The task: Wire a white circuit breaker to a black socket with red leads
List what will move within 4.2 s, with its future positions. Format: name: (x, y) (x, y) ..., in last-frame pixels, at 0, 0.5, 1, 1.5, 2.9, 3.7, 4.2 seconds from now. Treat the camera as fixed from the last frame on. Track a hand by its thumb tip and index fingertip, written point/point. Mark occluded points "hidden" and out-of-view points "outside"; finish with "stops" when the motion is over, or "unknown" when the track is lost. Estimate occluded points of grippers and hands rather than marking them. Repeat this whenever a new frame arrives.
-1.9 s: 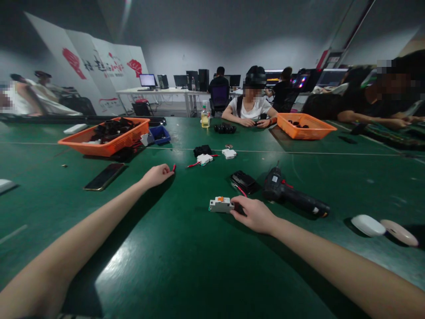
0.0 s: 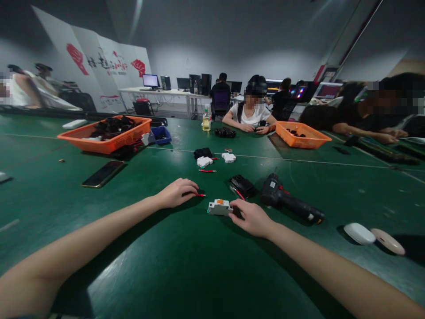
short red lead wire: (198, 194) (206, 197) (201, 189) (194, 185) (204, 206) (204, 208) (205, 214)
left hand: (195, 195)/(198, 195) (204, 198)/(203, 198) (201, 194)/(199, 192) (196, 183)/(196, 186) (200, 206)/(199, 213) (201, 209)/(201, 214) (203, 216)/(198, 221)

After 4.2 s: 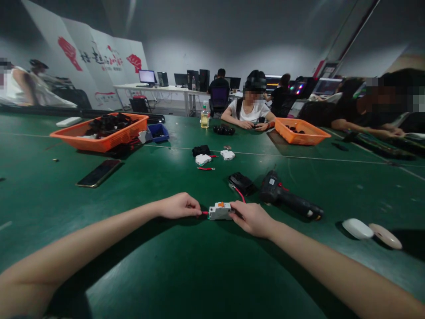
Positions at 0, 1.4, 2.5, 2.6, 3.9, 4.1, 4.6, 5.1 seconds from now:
left hand: (202, 214)/(198, 219) (206, 219)/(206, 218) (206, 220)/(202, 217) (206, 220)/(202, 216) (204, 218)/(203, 215) (203, 219)/(203, 209) (199, 217)/(201, 214) (200, 215)/(202, 213)
right hand: (231, 215)/(228, 210) (230, 223)/(230, 216) (230, 221)/(231, 218) (230, 220)/(232, 218) (227, 219)/(227, 217) (227, 220)/(227, 216) (227, 221)/(230, 218) (228, 220)/(233, 219)

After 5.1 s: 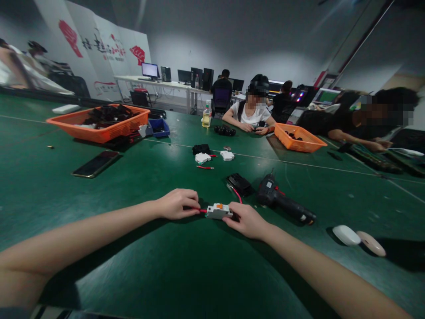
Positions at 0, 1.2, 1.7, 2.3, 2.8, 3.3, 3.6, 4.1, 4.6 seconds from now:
white circuit breaker with orange switch: (218, 211) (216, 213) (216, 213) (213, 204) (211, 205) (210, 206) (211, 205) stops
short red lead wire: (201, 211) (197, 210) (196, 210) hidden hidden (193, 206) (194, 205) stops
black cordless screwdriver: (280, 199) (280, 199) (274, 195) (287, 190) (251, 221) (247, 221) (246, 220) (248, 222) (262, 224)
left hand: (198, 212)/(200, 211) (204, 214)/(207, 211) (203, 215)/(207, 211) (201, 209)/(203, 205) (200, 209)/(202, 206) (199, 209)/(202, 207) (200, 209)/(204, 206) stops
right hand: (225, 220)/(229, 218) (240, 208)/(237, 198) (270, 202)/(275, 198) (280, 192)/(275, 190) (243, 219)/(238, 226) (239, 214)/(234, 224) (240, 215)/(235, 224) (242, 214)/(237, 225) (257, 219)/(245, 221)

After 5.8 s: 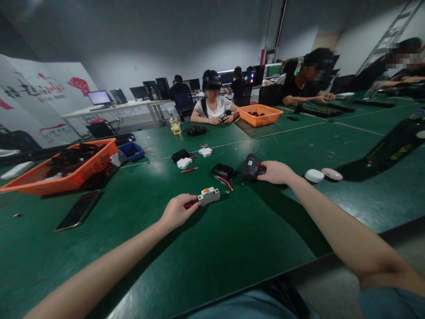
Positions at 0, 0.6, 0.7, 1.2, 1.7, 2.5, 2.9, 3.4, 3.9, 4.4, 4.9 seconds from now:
short red lead wire: (226, 183) (226, 183) (226, 183) (226, 183) (233, 194) (238, 193) (231, 194) (235, 190) (230, 194) stops
right hand: (257, 177)/(262, 172) (230, 195)/(223, 191) (230, 197)/(225, 195) (236, 190)/(232, 188) (231, 203)/(233, 202) (235, 193)/(237, 190) (232, 196)/(231, 194) (236, 191)/(232, 191) (235, 193)/(231, 193) stops

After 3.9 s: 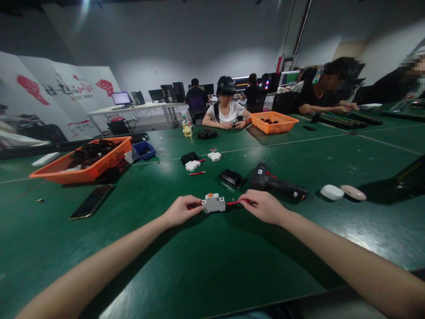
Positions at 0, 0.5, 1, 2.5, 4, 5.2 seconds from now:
short red lead wire: (237, 203) (235, 205) (233, 204) (232, 204) (229, 212) (235, 207)
left hand: (203, 208)/(206, 206) (203, 210)/(206, 207) (202, 212)/(207, 207) (233, 178)/(232, 167) (197, 211)/(201, 202) (199, 213)/(201, 210)
right hand: (242, 202)/(238, 202) (241, 204)/(237, 204) (239, 203)/(236, 204) (240, 205)/(237, 205) (235, 213)/(232, 213) (241, 210)/(240, 206)

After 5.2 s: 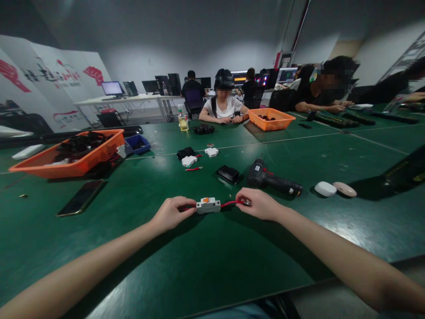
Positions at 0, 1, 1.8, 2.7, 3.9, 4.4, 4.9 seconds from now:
right hand: (238, 205)/(237, 202) (237, 207)/(237, 206) (235, 206)/(235, 206) (240, 199)/(237, 194) (249, 182)/(242, 187) (246, 183)/(242, 190) (243, 186)/(245, 197)

